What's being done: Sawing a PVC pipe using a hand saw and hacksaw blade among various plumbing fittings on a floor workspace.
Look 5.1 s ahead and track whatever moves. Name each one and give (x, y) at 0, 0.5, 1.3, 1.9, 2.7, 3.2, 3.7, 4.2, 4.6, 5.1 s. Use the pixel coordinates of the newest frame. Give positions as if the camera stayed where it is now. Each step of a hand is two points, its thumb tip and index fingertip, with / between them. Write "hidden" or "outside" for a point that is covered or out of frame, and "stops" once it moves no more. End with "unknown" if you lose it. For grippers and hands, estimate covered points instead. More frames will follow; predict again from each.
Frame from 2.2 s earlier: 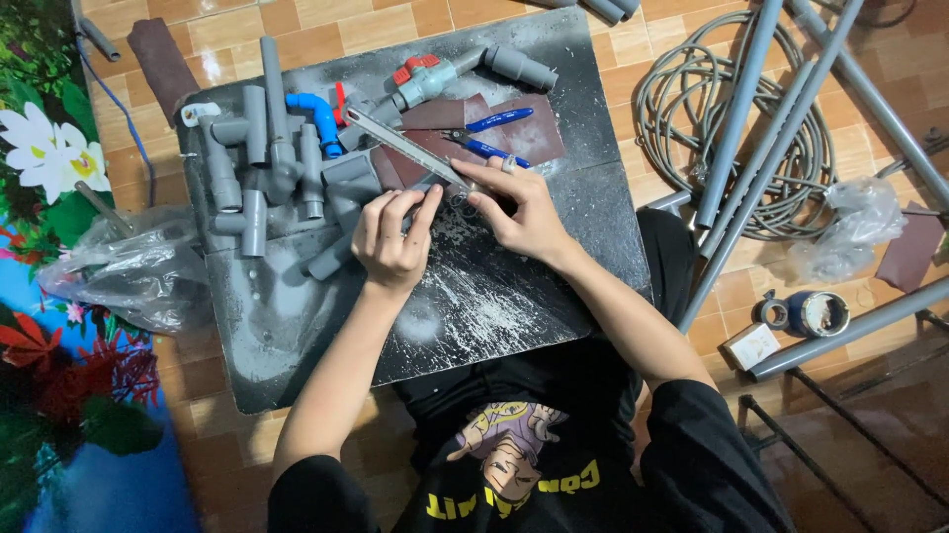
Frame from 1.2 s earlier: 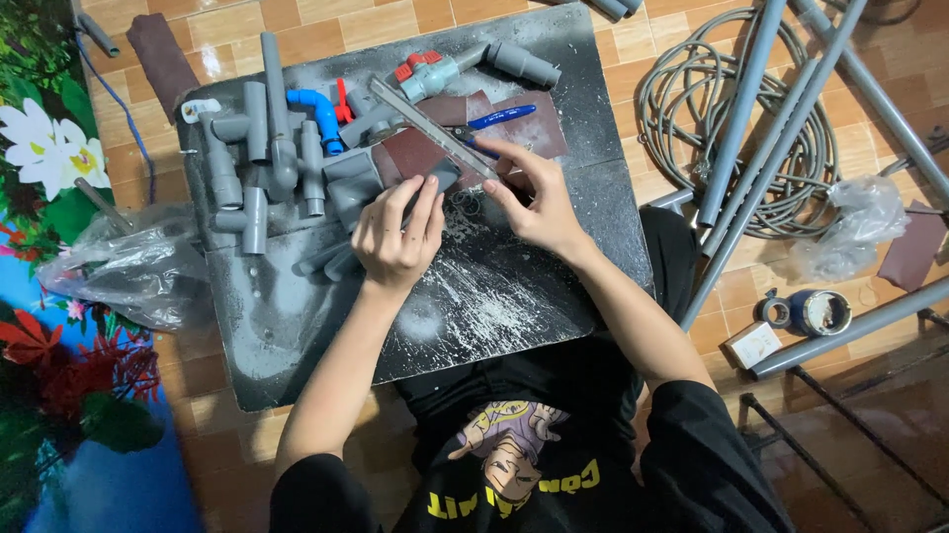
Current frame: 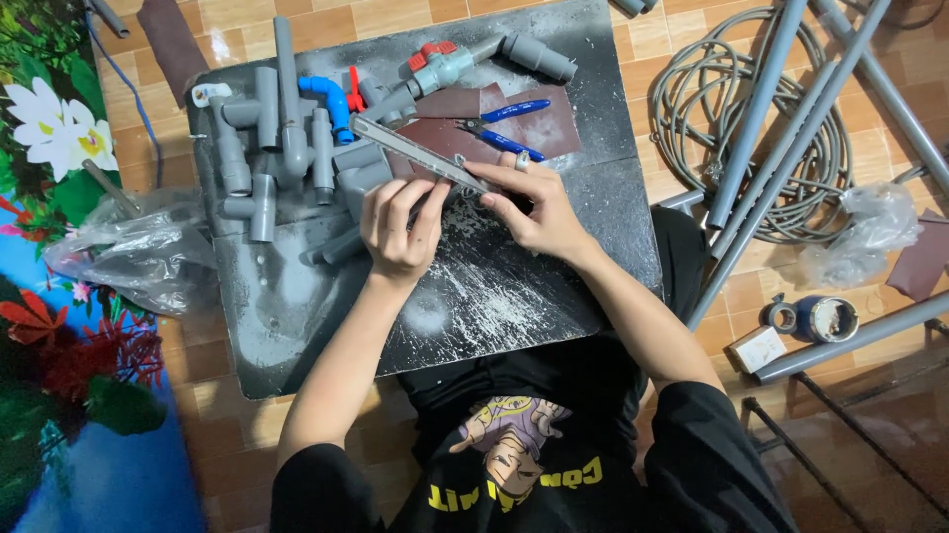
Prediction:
hacksaw blade with black taped handle: (437, 164) (438, 162) (509, 179) (439, 163) (450, 164) (446, 166) (442, 164) (485, 135) (779, 133) (577, 112)
short gray PVC pipe: (391, 219) (388, 219) (389, 215) (391, 216) (397, 216) (390, 215) (387, 217) (383, 215) (415, 229) (442, 245)
left hand: (438, 180)/(450, 180) (433, 185)/(455, 180) (441, 187)/(441, 175) (441, 191)/(436, 168) (428, 184)/(409, 159) (433, 187)/(413, 162) (429, 189)/(411, 164) (429, 190)/(411, 165) (470, 210)/(460, 188) (502, 241)/(503, 221)
right hand: (482, 190)/(465, 165) (482, 193)/(466, 163) (501, 194)/(475, 160) (495, 201)/(471, 172) (494, 196)/(472, 170) (497, 197)/(472, 169) (495, 196)/(471, 168) (512, 172)/(498, 137) (720, 154)/(732, 116) (579, 127)/(562, 111)

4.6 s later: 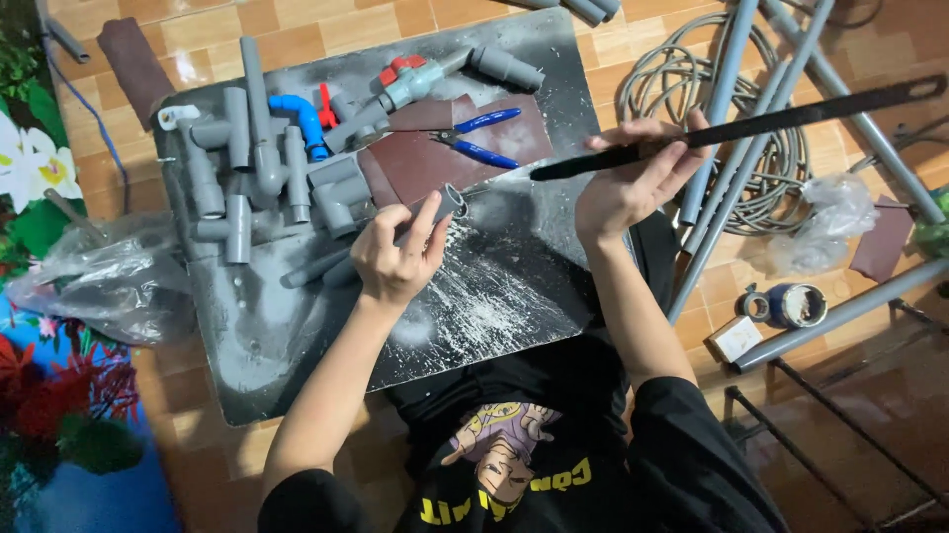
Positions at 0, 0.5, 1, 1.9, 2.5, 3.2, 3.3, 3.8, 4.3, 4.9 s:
hacksaw blade with black taped handle: (734, 130) (545, 118) (471, 140) (483, 200) (475, 138) (478, 137) (476, 144) (464, 173) (461, 192) (489, 165)
short gray PVC pipe: (391, 237) (420, 252) (418, 260) (429, 258) stops
left hand: (446, 216)/(435, 195) (480, 245)/(480, 226) (486, 243)/(491, 230) (434, 199)/(450, 185) (381, 175)/(383, 175) (391, 181)/(390, 178) (392, 179)/(390, 178) (420, 181)/(407, 171) (421, 195)/(426, 192) (405, 182)/(404, 189)
right hand: (681, 152)/(690, 116) (548, 131)/(530, 117) (503, 167)/(489, 163) (488, 184)/(498, 193) (569, 118)/(556, 112) (509, 153)/(499, 145) (513, 153)/(523, 161) (498, 155)/(496, 156) (485, 174)/(478, 179) (540, 139)/(539, 138)

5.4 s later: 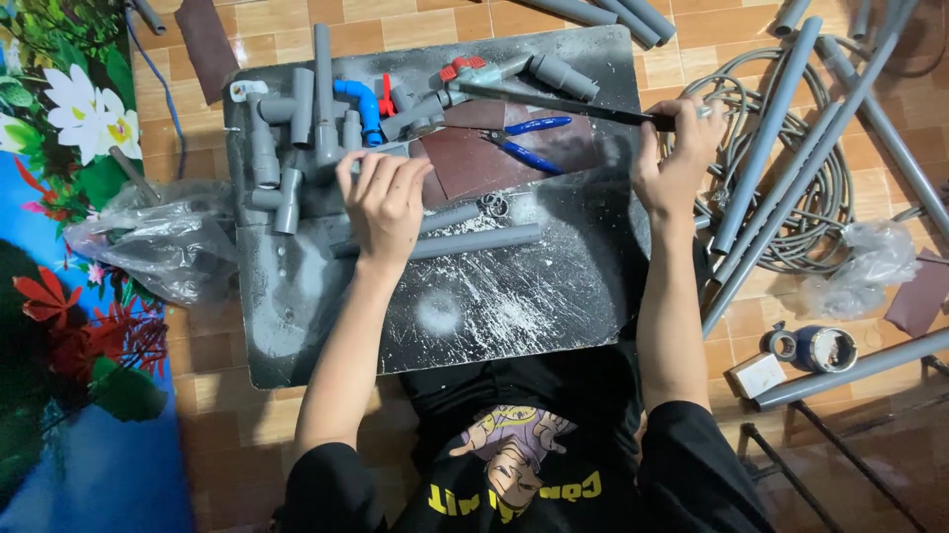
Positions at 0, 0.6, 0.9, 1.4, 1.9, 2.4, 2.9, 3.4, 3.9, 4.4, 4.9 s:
hacksaw blade with black taped handle: (571, 107) (496, 124) (498, 124) (534, 140) (525, 96) (504, 100) (496, 94) (474, 102) (495, 91) (463, 147) (504, 194)
left hand: (427, 160)/(426, 159) (454, 167)/(450, 166) (459, 172)/(453, 172) (453, 177)/(461, 169) (467, 183)/(472, 171) (459, 187)/(467, 184) (489, 196)/(483, 175) (499, 203)/(483, 198) (466, 186)/(458, 194) (470, 183)/(464, 178) (475, 187)/(479, 193)
right hand: (644, 131)/(654, 117) (565, 150)/(576, 131) (564, 144)/(573, 128) (550, 162)/(552, 152) (544, 166)/(536, 168) (532, 174)/(524, 175) (527, 178)/(517, 180) (517, 189)/(513, 193) (541, 165)/(531, 176) (529, 176)/(526, 154) (520, 200)/(521, 191)

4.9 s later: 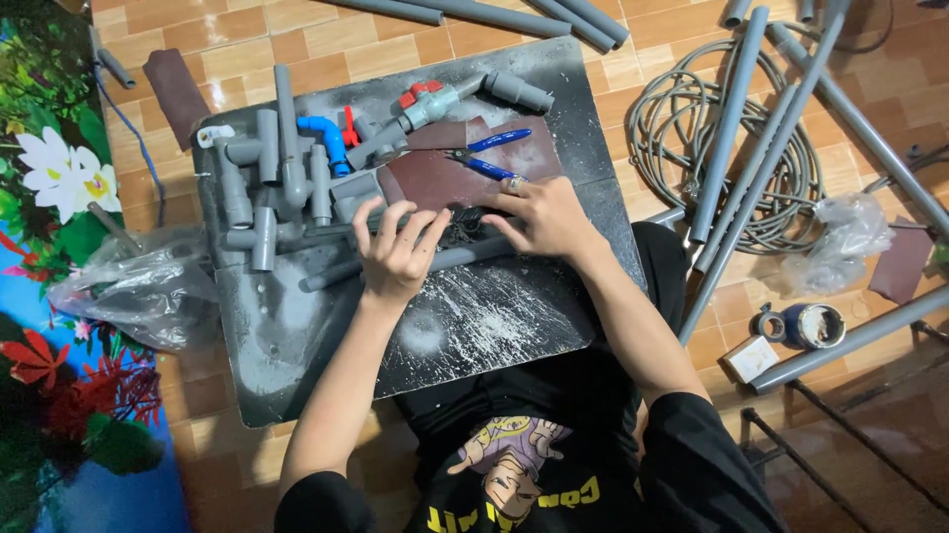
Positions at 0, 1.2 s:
hacksaw blade with black taped handle: (472, 212) (595, 133)
right hand: (487, 216)/(488, 207) (651, 169)/(662, 171)

